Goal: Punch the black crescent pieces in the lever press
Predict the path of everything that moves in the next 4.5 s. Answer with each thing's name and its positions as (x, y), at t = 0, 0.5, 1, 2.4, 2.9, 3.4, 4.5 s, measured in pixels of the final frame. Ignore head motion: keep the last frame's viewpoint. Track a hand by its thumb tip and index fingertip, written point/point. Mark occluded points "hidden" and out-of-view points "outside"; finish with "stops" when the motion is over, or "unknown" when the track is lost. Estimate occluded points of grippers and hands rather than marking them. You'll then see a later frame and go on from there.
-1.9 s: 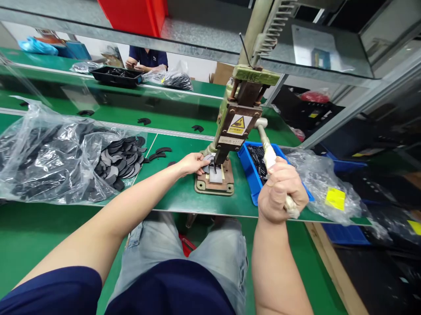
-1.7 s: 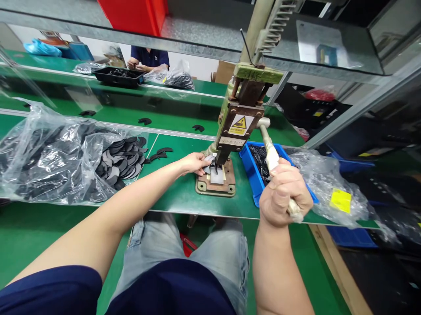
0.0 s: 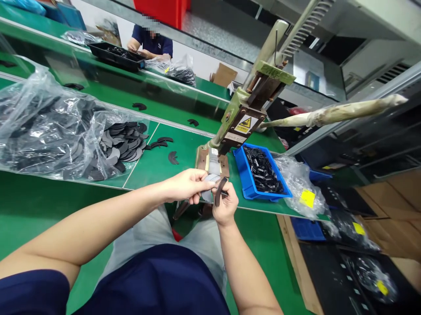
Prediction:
black crescent piece: (213, 186) (210, 191) (213, 193) hidden hidden (260, 140) (260, 140)
thin black curved plastic part: hidden hidden hidden hidden (258, 173) (258, 173) (208, 202)
left hand: (220, 185)/(206, 189) (213, 183)/(201, 183) (217, 189)/(210, 184) (198, 194)/(197, 194) unknown
right hand: (214, 188)/(213, 191) (211, 195)/(210, 191) (218, 199)/(215, 193) (269, 150)/(271, 150) (255, 174)/(257, 173) (260, 171)/(257, 173) (216, 204)/(212, 201)

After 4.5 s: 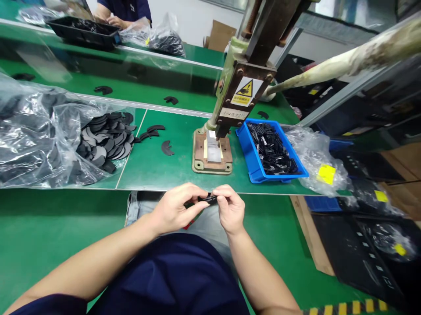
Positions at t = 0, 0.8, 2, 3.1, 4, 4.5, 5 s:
tape-wrapped press lever: (349, 63) (392, 47) (281, 136) (281, 137) stops
dark notched crescent piece: (166, 148) (166, 148) (166, 148) (169, 155) (209, 139) (211, 141) (210, 144)
thin black curved plastic part: (204, 199) (209, 144) (215, 145) stops
left hand: (205, 207)/(209, 199) (204, 145)/(207, 145) (168, 142)/(163, 135) (167, 157)/(168, 153) (216, 138)/(207, 140) (219, 139)/(211, 141) (222, 140)/(217, 141)
right hand: (217, 197)/(212, 194) outside/(360, 44) (284, 160)/(281, 169) stops

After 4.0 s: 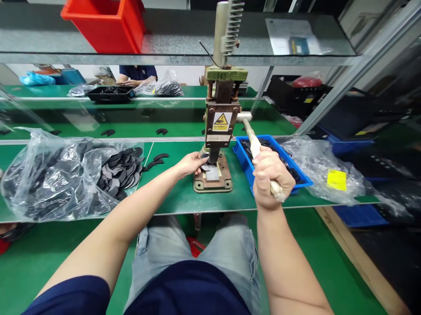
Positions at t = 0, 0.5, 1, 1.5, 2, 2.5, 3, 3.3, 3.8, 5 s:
black crescent piece: (161, 156) (161, 156) (161, 156) (161, 156) (163, 153) (187, 161) (201, 160) stops
left hand: (210, 159)/(202, 161) (213, 159)/(207, 162) (216, 160)/(213, 161) (198, 158)/(200, 158) (167, 157)/(164, 152) (190, 152)/(188, 158) (204, 160)/(198, 165) (207, 159)/(200, 164) (210, 158)/(201, 161) (210, 162)/(204, 162)

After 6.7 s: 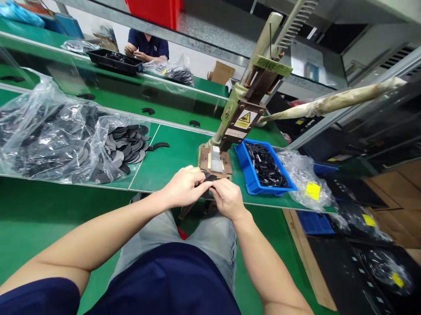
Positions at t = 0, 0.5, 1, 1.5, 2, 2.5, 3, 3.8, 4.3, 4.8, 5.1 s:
black crescent piece: (209, 179) (210, 187) (216, 192) (233, 170) (248, 151) (260, 136) (260, 136) (260, 136) hidden hidden hidden
thin black curved plastic part: hidden hidden hidden hidden hidden hidden (282, 171) (255, 184) (208, 177) (200, 171) (205, 173)
left hand: (212, 184)/(198, 189) (217, 183)/(205, 184) (209, 188)/(213, 183) (183, 163)/(180, 164) (183, 162)/(180, 164) (184, 162)/(178, 165) (185, 164)/(177, 165) (188, 164)/(180, 165) (197, 188)/(198, 179) (197, 188)/(199, 185) (200, 190)/(196, 189)
right hand: (211, 190)/(208, 188) (217, 194)/(213, 188) (229, 185)/(227, 187) (278, 131)/(276, 136) (273, 144)/(272, 145) (258, 172)/(261, 170) (270, 170)/(270, 168) (246, 180)/(238, 180) (211, 183)/(208, 186) (204, 181)/(201, 184) (202, 185)/(199, 187)

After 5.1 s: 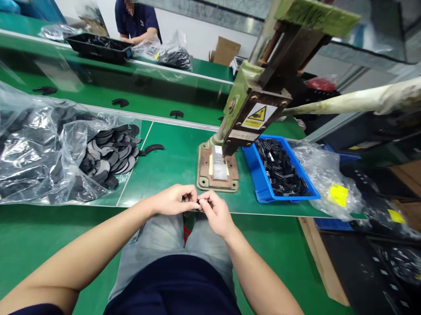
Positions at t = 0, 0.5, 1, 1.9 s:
tape-wrapped press lever: (359, 101) (359, 101) (393, 133) (292, 163)
thin black curved plastic part: (198, 202) (219, 161) (226, 162) (228, 159)
left hand: (199, 207)/(194, 204) (214, 159)/(211, 159) (217, 161)/(219, 162) unknown
right hand: (200, 201)/(198, 202) (348, 150)/(398, 112) outside/(393, 148) (302, 194)/(291, 198)

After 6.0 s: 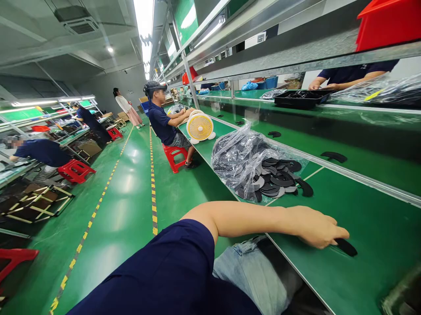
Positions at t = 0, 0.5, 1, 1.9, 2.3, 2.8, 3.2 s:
black crescent piece: (345, 246) (363, 257) (407, 274) outside outside outside outside
left hand: (337, 243)/(338, 246) (362, 261)/(350, 262) outside/(387, 273) outside outside outside outside

